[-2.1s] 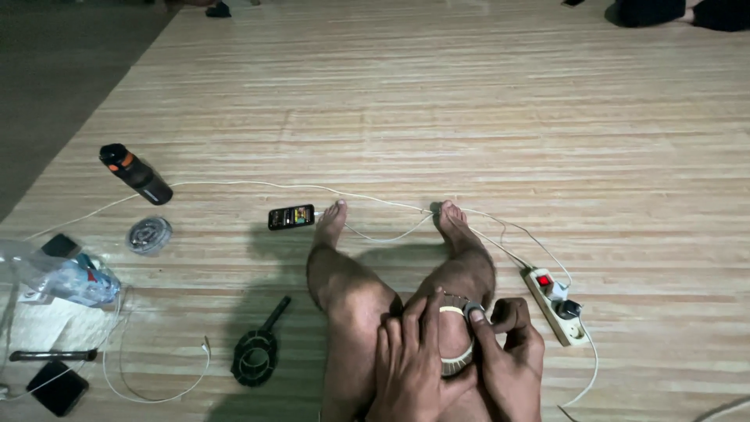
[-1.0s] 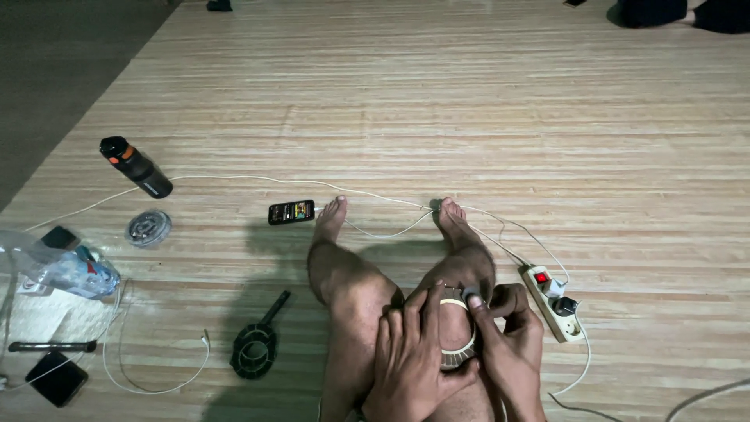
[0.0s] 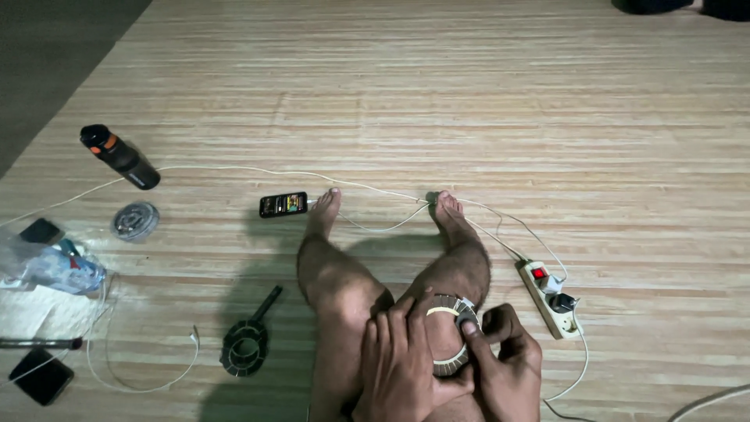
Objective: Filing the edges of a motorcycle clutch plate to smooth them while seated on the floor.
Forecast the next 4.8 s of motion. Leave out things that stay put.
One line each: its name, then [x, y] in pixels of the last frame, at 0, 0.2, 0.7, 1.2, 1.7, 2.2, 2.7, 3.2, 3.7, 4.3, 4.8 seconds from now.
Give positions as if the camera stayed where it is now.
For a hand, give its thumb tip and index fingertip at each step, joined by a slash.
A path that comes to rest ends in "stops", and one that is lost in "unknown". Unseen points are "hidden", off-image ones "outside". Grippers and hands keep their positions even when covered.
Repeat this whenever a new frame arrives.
small folded gray sandpaper: [466, 319] [462, 298] [462, 300] [468, 313] [468, 314] [473, 317] [474, 324] [476, 333] [477, 335] [499, 310] [499, 331]
right hand: [469, 328]/[490, 355] [463, 308]/[486, 335] [462, 310]/[484, 337] [472, 323]/[493, 346] [471, 321]/[492, 345] [474, 323]/[496, 349] [474, 332]/[495, 357] [476, 340]/[497, 368] [476, 342]/[497, 369] [503, 315]/[514, 340] [502, 343]/[509, 329]

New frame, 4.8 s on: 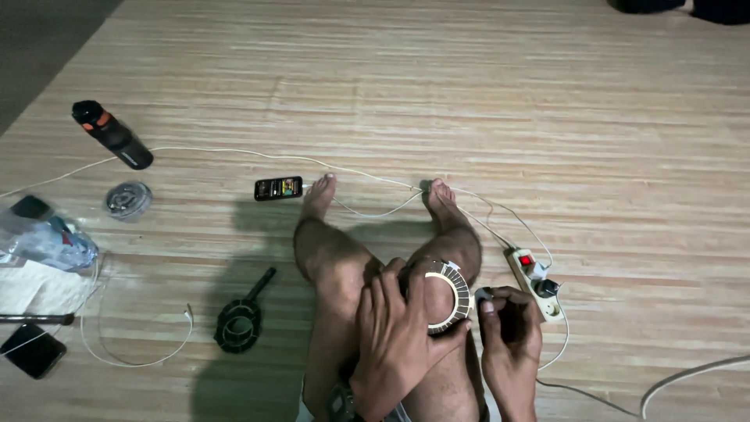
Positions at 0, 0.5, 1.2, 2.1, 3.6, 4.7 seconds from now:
small folded gray sandpaper: [484, 297] [478, 298] [518, 263] [468, 307] [463, 287] [462, 284]
left hand: [466, 323]/[415, 271] [473, 304]/[418, 266] [442, 259]/[418, 260] [465, 334]/[420, 258] [458, 330]/[418, 270] [458, 331]/[420, 269]
right hand: [487, 308]/[493, 295] [477, 311]/[484, 291] [517, 272]/[529, 239] [473, 314]/[476, 328] [464, 296]/[478, 284] [464, 290]/[478, 277]

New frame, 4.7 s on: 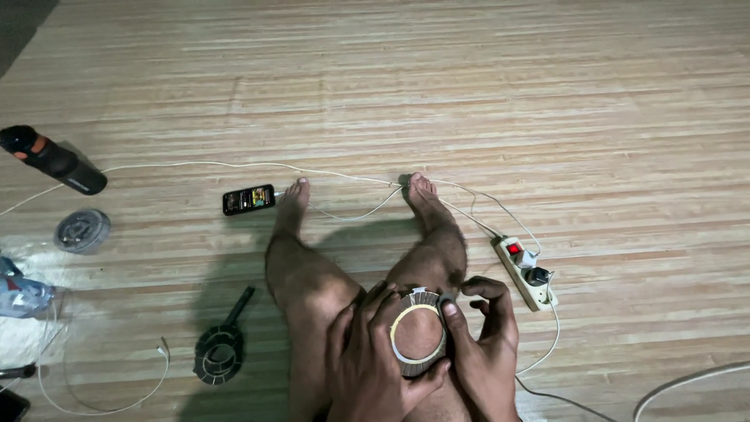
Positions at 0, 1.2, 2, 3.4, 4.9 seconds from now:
small folded gray sandpaper: [446, 302] [439, 274] [451, 314] [449, 300] [450, 306]
left hand: [446, 357]/[397, 296] [450, 356]/[398, 296] [449, 360]/[401, 292] [453, 363]/[408, 280] [452, 352]/[406, 280]
right hand: [449, 309]/[463, 293] [435, 282]/[446, 271] [451, 325]/[459, 314] [453, 311]/[457, 320] [454, 315]/[462, 320]

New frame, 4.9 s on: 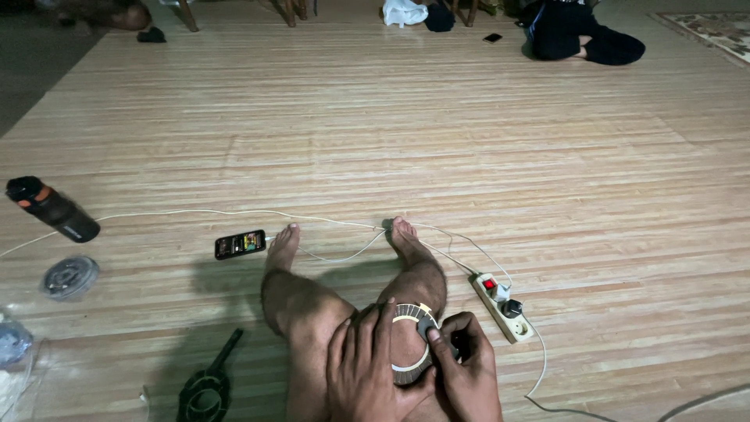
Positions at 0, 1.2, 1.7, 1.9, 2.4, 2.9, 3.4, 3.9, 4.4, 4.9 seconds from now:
small folded gray sandpaper: [428, 327] [419, 316] [427, 326] [428, 325] [431, 343] [430, 344] [428, 343] [428, 339] [427, 335] [433, 321]
left hand: [431, 368]/[389, 300] [426, 389]/[385, 299] [430, 383]/[386, 310] [432, 379]/[385, 309] [433, 381]/[387, 309] [434, 381]/[384, 311] [436, 382]/[382, 312] [435, 382]/[384, 313] [435, 385]/[389, 309] [423, 386]/[381, 301]
right hand: [431, 335]/[439, 340] [421, 319]/[429, 335] [432, 331]/[443, 351] [433, 337]/[445, 360] [436, 350]/[448, 371] [434, 350]/[448, 371] [432, 348]/[449, 372] [433, 347]/[448, 369] [432, 339]/[450, 358] [436, 331]/[448, 343]

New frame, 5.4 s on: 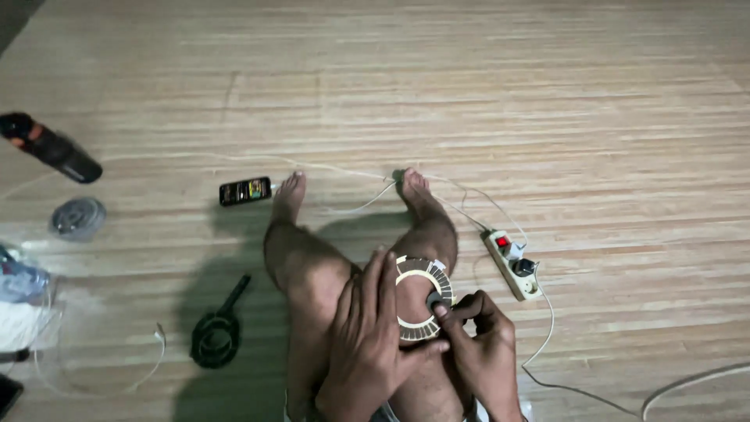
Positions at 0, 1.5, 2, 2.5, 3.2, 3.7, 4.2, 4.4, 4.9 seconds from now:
clutch friction plate ring: [415, 299] [414, 316] [419, 314] [407, 302] [410, 302] [413, 299] [411, 305] stops
small folded gray sandpaper: [435, 302] [444, 295] [451, 301] [454, 308] [496, 277] [472, 296] [462, 320] [446, 294] [444, 299]
left hand: [449, 341]/[391, 261] [414, 360]/[400, 267] [442, 351]/[425, 259] [434, 303]/[388, 250] [418, 266]/[389, 257] [445, 306]/[396, 251] [448, 331]/[400, 263] [441, 336]/[403, 265] [437, 337]/[396, 268]
right hand: [439, 311]/[453, 328] [446, 300]/[460, 306] [449, 305]/[455, 312] [463, 289]/[464, 303] [525, 257]/[463, 247] [480, 296]/[469, 278] [445, 314]/[463, 320] [437, 291]/[457, 305] [437, 300]/[453, 317]

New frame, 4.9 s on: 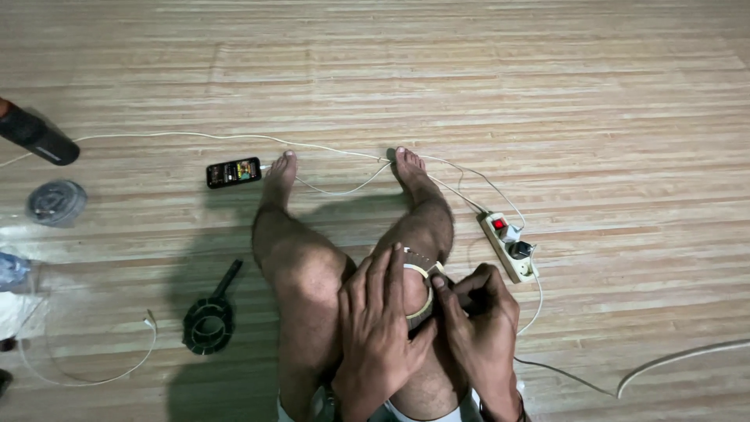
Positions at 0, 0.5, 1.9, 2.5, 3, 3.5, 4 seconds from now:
small folded gray sandpaper: [444, 281] [442, 287] [435, 258] [431, 255] [434, 257] stops
right hand: [437, 282]/[454, 299] [442, 292]/[456, 295] [432, 266]/[442, 262] [431, 266]/[442, 253] [436, 265]/[440, 260] [434, 261]/[439, 257] [439, 264]/[443, 267]

